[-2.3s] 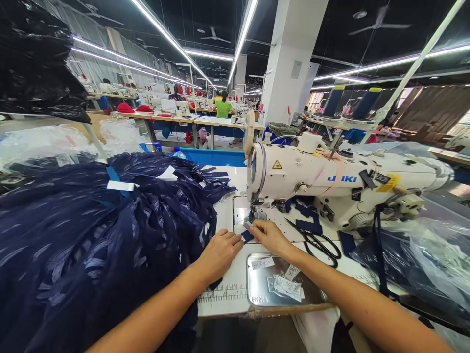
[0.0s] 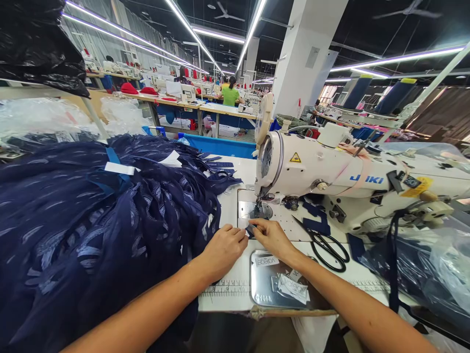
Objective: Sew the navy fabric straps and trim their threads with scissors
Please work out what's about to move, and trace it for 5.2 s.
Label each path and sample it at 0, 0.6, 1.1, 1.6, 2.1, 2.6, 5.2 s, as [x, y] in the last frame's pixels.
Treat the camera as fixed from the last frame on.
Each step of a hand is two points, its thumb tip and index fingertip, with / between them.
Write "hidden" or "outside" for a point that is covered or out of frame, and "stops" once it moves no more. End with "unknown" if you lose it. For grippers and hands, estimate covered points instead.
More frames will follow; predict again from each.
left hand: [241, 243]/[246, 243] [241, 244]/[245, 241] [241, 244]/[244, 242] [240, 243]/[245, 242] [240, 244]/[245, 242] [241, 242]/[246, 243] [253, 233]/[247, 239]
right hand: [255, 231]/[246, 225] [255, 235]/[246, 230] [259, 238]/[248, 235] [258, 235]/[249, 233] [259, 234]/[250, 232] [254, 228]/[244, 224] [420, 300]/[417, 309]

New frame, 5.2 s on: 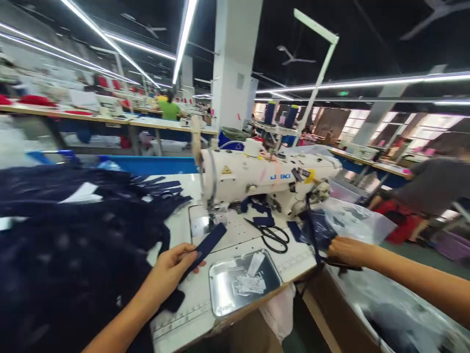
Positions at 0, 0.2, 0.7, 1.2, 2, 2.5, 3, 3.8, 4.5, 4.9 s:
navy fabric strap: [206, 246] [198, 250] [200, 249] [197, 246] [197, 246] [195, 247] [193, 249] [192, 249] [189, 247] [200, 253]
left hand: [203, 253]/[200, 262] [195, 255]/[197, 262] [196, 253]/[197, 263] [194, 253]/[195, 261] [195, 252]/[196, 260] [195, 254]/[197, 260] [195, 254]/[194, 261] [194, 255]/[195, 261] [193, 254]/[192, 267] [200, 260]/[195, 274]
right hand: [332, 254]/[332, 262] [328, 255]/[336, 260] [233, 262]/[218, 263] [214, 255]/[200, 252] [216, 255]/[200, 251] [215, 254]/[198, 249] [211, 256]/[194, 246] [209, 256]/[190, 248] [192, 255]/[185, 246] [216, 241]/[224, 256]

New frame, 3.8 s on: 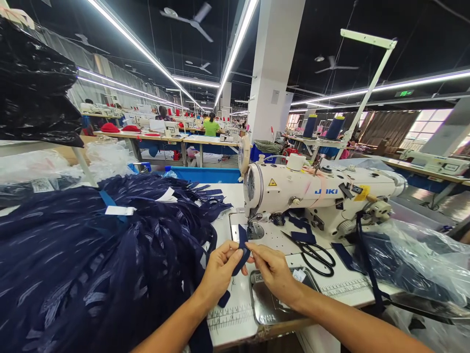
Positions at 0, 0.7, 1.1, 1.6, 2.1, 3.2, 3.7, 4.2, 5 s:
navy fabric strap: [243, 246] [240, 243] [250, 251] [238, 235] [262, 243] [270, 244] [269, 242] [256, 244] [254, 244]
left hand: [246, 251]/[245, 257] [245, 250]/[243, 262] [249, 258]/[244, 269] [236, 246]/[232, 255] [255, 248]/[254, 263] [265, 246]/[263, 248] [256, 241]/[256, 247] [253, 251]/[249, 252] [248, 252]/[251, 251]
right hand: [257, 255]/[243, 245] [244, 251]/[237, 243] [264, 243]/[271, 258] unknown

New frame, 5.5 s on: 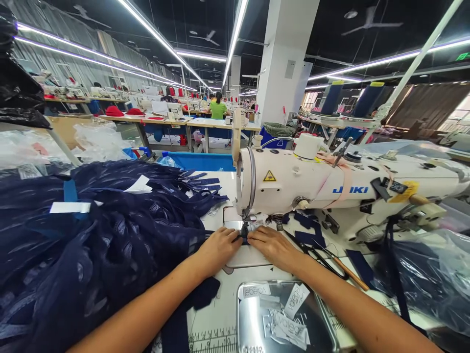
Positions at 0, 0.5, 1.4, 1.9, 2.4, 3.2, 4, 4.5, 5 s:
navy fabric strap: [245, 237] [244, 235] [245, 233] [245, 232] [226, 211] [237, 239] [236, 247] [236, 248] [231, 247]
black scissors: [314, 252] [314, 252] [314, 252] [314, 252] [314, 252] [316, 256] [303, 255] [278, 260] [305, 252]
left hand: [236, 247]/[241, 244] [234, 240]/[241, 237] [235, 235]/[240, 231] [232, 230]/[239, 225] [215, 223]/[216, 225] [227, 244]/[233, 240] [237, 246]/[232, 240] [238, 249]/[232, 244] [223, 255]/[221, 242]
right hand: [253, 245]/[247, 247] [257, 240]/[247, 240] [255, 240]/[246, 233] [257, 237]/[251, 226] [263, 232]/[260, 232] [336, 262]/[331, 264] [314, 268]/[315, 267] [270, 272]/[285, 280] [309, 258]/[314, 261]

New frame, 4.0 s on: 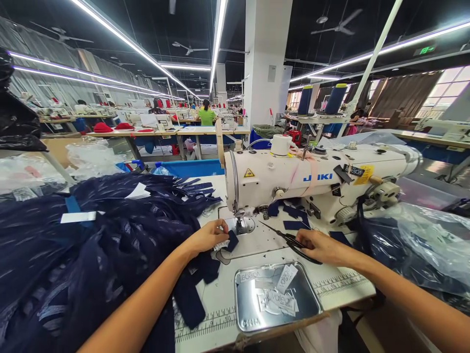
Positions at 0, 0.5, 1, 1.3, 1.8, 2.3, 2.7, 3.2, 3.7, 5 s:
navy fabric strap: [231, 240] [231, 241] [224, 238] [209, 246] [185, 259] [187, 260] [218, 268] [248, 238] [246, 238] [237, 242]
black scissors: [292, 241] [267, 247] [294, 239] stops
left hand: [231, 238]/[227, 235] [232, 241]/[227, 238] [216, 243]/[215, 236] [201, 262]/[200, 250] [189, 286]/[190, 289] [192, 286]/[193, 288] [201, 287]/[204, 277] [239, 242]/[243, 239] [232, 246]/[238, 238] [225, 262]/[237, 255]
right hand: [300, 250]/[301, 250] [259, 255]/[274, 261] [297, 243]/[302, 246] [239, 257]/[239, 268] [184, 265]/[199, 272] [190, 263]/[202, 271] [245, 266]/[237, 268] [287, 264]/[286, 272] [269, 284]/[272, 285] [241, 239]/[234, 237]

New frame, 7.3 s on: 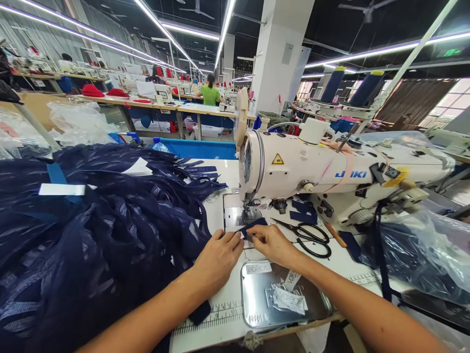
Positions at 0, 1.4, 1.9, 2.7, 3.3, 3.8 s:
navy fabric strap: [250, 228] [242, 233] [224, 243] stops
left hand: [229, 253]/[242, 244] [233, 245]/[227, 247] [222, 259]/[227, 261] [220, 260]/[226, 266] [216, 260]/[223, 268] [215, 261]/[221, 266]
right hand: [256, 239]/[245, 237] [318, 261]/[303, 255] [256, 269]/[228, 249] [256, 269]/[227, 250] [253, 268]/[225, 250] [257, 269]/[224, 251]

